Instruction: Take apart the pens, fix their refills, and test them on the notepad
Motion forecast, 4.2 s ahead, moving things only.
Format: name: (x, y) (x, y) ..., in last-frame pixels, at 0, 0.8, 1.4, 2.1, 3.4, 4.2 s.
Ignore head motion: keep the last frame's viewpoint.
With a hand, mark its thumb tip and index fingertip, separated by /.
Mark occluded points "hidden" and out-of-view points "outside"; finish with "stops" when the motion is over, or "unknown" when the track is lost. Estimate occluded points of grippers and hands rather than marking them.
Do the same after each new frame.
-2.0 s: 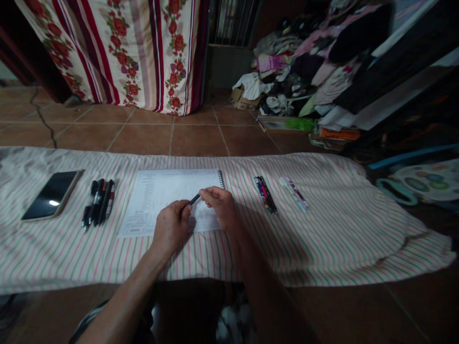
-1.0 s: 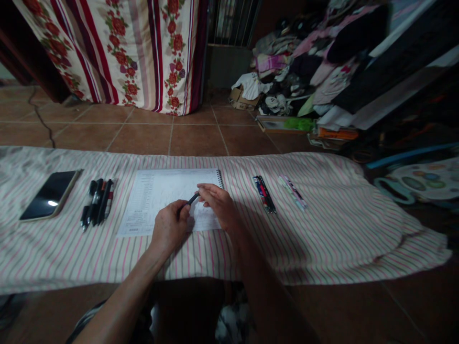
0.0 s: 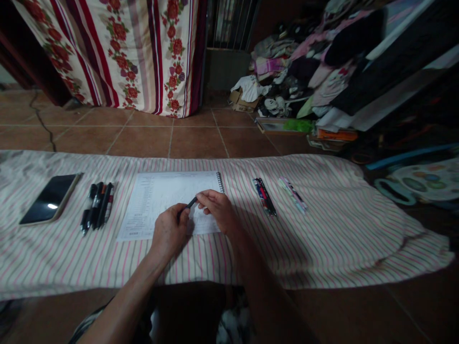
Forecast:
right hand: (197, 195)/(197, 200) (201, 193)/(197, 195) (204, 191)/(200, 192) (200, 195)/(200, 197) (217, 194)/(214, 191) (218, 197)/(215, 192)

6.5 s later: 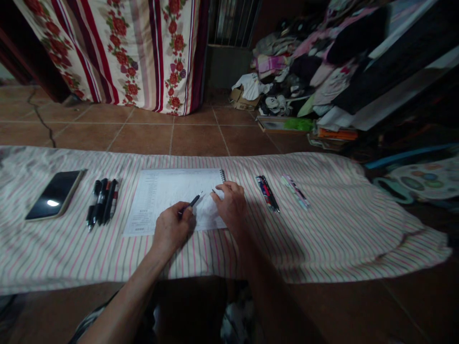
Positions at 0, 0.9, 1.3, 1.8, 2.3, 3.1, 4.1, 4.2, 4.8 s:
right hand: (213, 193)/(217, 188) (213, 189)/(209, 188) (204, 190)/(200, 197) (203, 191)/(201, 196) (203, 191)/(200, 197) (203, 191)/(201, 198) (196, 196)/(195, 201) stops

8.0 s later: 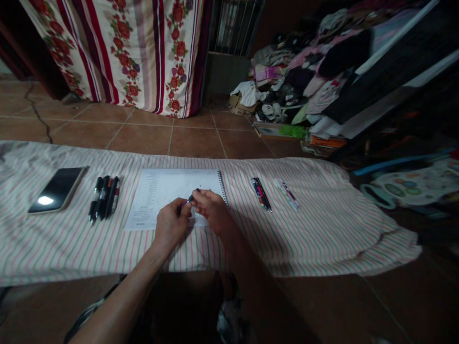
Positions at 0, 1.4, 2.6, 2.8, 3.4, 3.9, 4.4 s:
purple pen barrel with refill: (184, 204) (186, 206) (186, 207) (186, 207) (186, 209) (182, 212) (179, 214)
black pen grip section: (194, 196) (195, 197) (200, 191) (201, 190) (202, 190) (203, 190) (221, 186)
right hand: (192, 194)/(193, 196) (194, 194)/(195, 198) (200, 189)/(199, 190) (201, 187)/(201, 189) (202, 188)/(203, 189) (202, 187)/(203, 190) (221, 184)/(222, 185)

